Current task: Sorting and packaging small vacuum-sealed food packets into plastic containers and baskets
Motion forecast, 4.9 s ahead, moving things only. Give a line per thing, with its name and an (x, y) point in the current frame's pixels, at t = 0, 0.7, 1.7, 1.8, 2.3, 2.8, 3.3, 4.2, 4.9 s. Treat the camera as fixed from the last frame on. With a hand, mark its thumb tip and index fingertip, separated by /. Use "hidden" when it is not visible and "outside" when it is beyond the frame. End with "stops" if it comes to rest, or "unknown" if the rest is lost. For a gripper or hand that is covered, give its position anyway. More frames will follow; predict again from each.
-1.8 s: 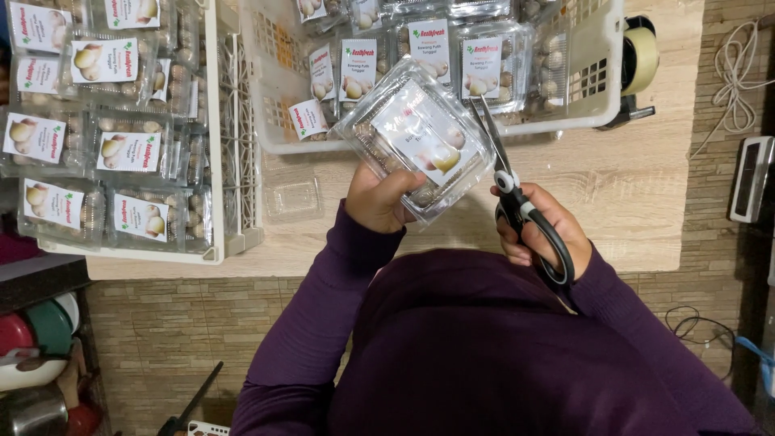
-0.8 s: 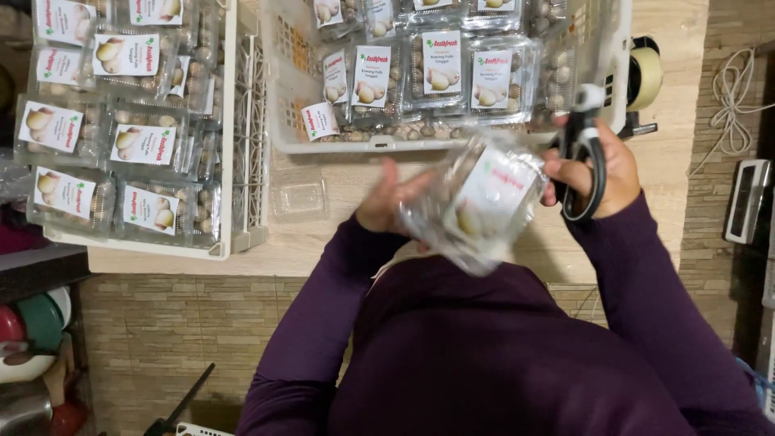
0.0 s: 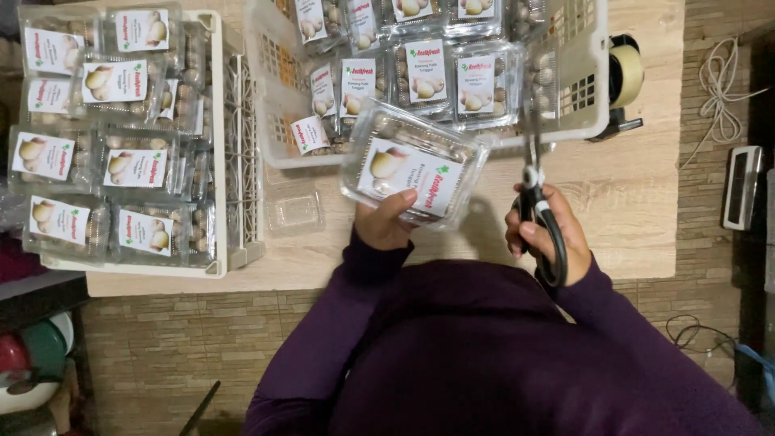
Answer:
clear labeled garlic clamshell: (413, 165) (418, 163) (420, 167) (418, 170) (418, 180) (451, 207) (466, 223) (468, 228) (455, 236)
black and white scissors: (534, 188) (516, 193) (516, 199) (515, 204) (514, 220) (517, 202) (517, 190) stops
left hand: (414, 187)/(404, 147) (423, 189)/(407, 152) (420, 191)/(413, 151) (418, 192)/(413, 149) (422, 199)/(421, 150) (447, 235)/(447, 186) (460, 245)/(462, 201) (465, 247)/(470, 215) (452, 252)/(460, 227)
right hand: (520, 226)/(521, 189) (526, 234)/(499, 198) (533, 235)/(500, 208) (533, 239)/(499, 210) (529, 254)/(498, 225) (530, 240)/(504, 206) (534, 225)/(508, 202) (539, 221)/(513, 201) (526, 230)/(507, 209)

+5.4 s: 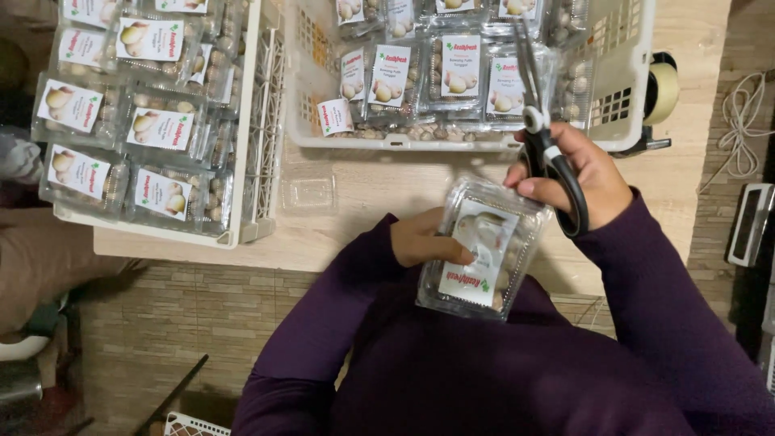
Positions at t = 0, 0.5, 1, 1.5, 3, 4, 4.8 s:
clear labeled garlic clamshell: (481, 249) (484, 194) (464, 168) (454, 181) (448, 206) (462, 192) (451, 204)
black and white scissors: (538, 127) (574, 90) (608, 105) (581, 116) (537, 199) (538, 174) (525, 181)
left hand: (471, 256)/(491, 241) (394, 160)/(482, 167) (444, 181)/(443, 138) (436, 192)/(427, 135) (448, 192)/(449, 165) (462, 183)/(466, 154) (452, 198)/(459, 174)
right hand: (523, 189)/(522, 150) (530, 162)/(545, 114) (539, 158)/(576, 123) (525, 175)/(554, 137) (540, 243)/(530, 208) (542, 216)/(532, 187) (532, 222)/(519, 196)

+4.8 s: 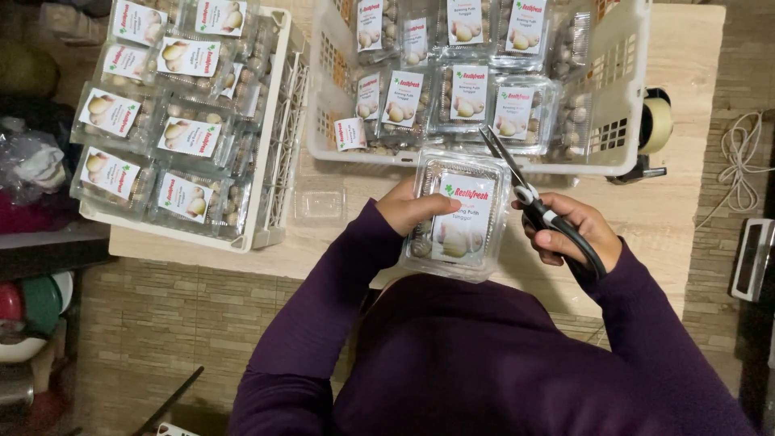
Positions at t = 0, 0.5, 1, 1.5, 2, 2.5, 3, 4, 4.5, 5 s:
clear labeled garlic clamshell: (458, 216) (454, 151) (467, 129) (464, 154) (460, 172) (466, 86) stops
black and white scissors: (528, 197) (556, 190) (534, 228) (550, 207) stops
strip of clear tape: hidden hidden hidden hidden hidden hidden hidden (665, 186) (660, 207) (649, 207)
left hand: (459, 210)/(467, 188) (447, 148)/(454, 134) (452, 122)/(454, 107) (453, 138)/(466, 132) (464, 159)/(466, 147) (445, 80)/(407, 41) (577, 234)/(583, 223) (646, 175)/(635, 166) (640, 178)/(633, 167) (652, 181)/(644, 179)
right hand: (534, 235)/(522, 212) (545, 226)/(548, 187) (534, 256)/(540, 215) (541, 200)/(543, 187) (507, 191)/(508, 159) (488, 98)/(490, 88) (652, 129)/(665, 110) (670, 197)/(662, 200) (662, 238)/(653, 241) (652, 237)/(647, 241)

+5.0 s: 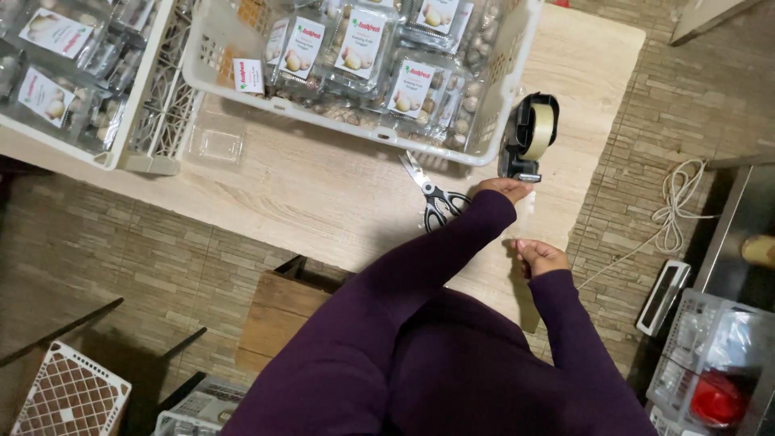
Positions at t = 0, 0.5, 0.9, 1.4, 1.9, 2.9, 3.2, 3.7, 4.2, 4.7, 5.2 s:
strip of clear tape: (524, 214) (526, 235) (453, 172) (367, 30) (368, 17) (388, 18) (384, 15) (381, 6) (388, 8) stops
left hand: (531, 190)/(528, 187) (540, 209)/(539, 208) (460, 138)/(459, 131) outside outside outside outside outside outside outside outside
right hand: (520, 243)/(516, 247) (518, 260)/(520, 253) (450, 216)/(453, 200) (355, 71)/(358, 74) (382, 61)/(385, 57) (402, 55)/(400, 54) (401, 48)/(399, 51) (404, 33)/(413, 20) (410, 27)/(413, 26) (412, 43)/(424, 23) (415, 38)/(429, 25)

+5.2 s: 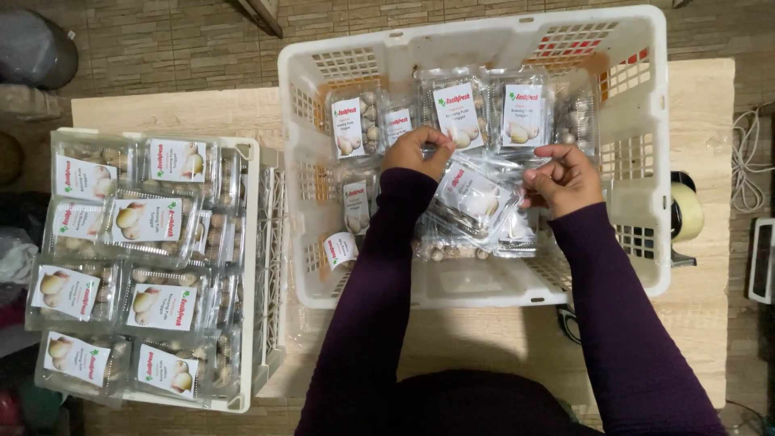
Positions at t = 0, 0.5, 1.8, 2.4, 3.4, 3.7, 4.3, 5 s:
strip of clear tape: (489, 160) (485, 163) (479, 167) (474, 165) (482, 168) (484, 168) (499, 169) (493, 169)
left hand: (451, 147)/(449, 148) (446, 151)/(445, 150) (442, 157)/(442, 153) (437, 153)/(416, 130) (445, 168)/(422, 139) (463, 164)/(450, 135) (488, 182)/(485, 163) (487, 193)/(483, 166)
right hand: (527, 175)/(536, 156) (520, 176)/(528, 156) (515, 181)/(523, 161) (511, 179)/(511, 183) (514, 169)/(528, 156) (510, 169)/(516, 163) (508, 171)/(510, 162) (506, 170)/(501, 165)

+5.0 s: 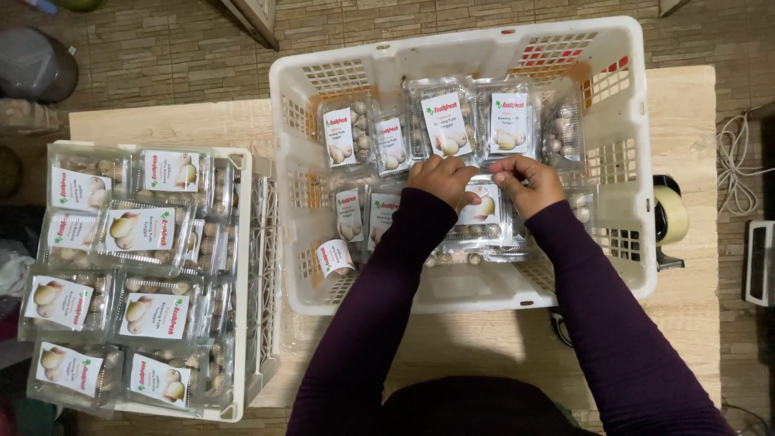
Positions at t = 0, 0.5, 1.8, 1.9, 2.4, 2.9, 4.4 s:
clear labeled garlic clamshell: (470, 206) (472, 208) (473, 216) (473, 216) (472, 215) (472, 209) (449, 187)
strip of clear tape: (483, 174) (482, 175) (479, 184) (479, 184) (472, 184) (466, 175) (462, 163)
left hand: (478, 198)/(474, 172) (476, 198)/(476, 170) (462, 187)/(463, 187) (462, 188)/(462, 188) (446, 189)/(443, 192) (429, 175)/(427, 183) (442, 171)/(432, 151)
right hand: (496, 175)/(491, 170) (493, 177)/(491, 177) (497, 177)/(498, 184) (497, 177)/(497, 183) (499, 175)/(496, 180) (511, 164)/(499, 175) (500, 188)/(497, 187)

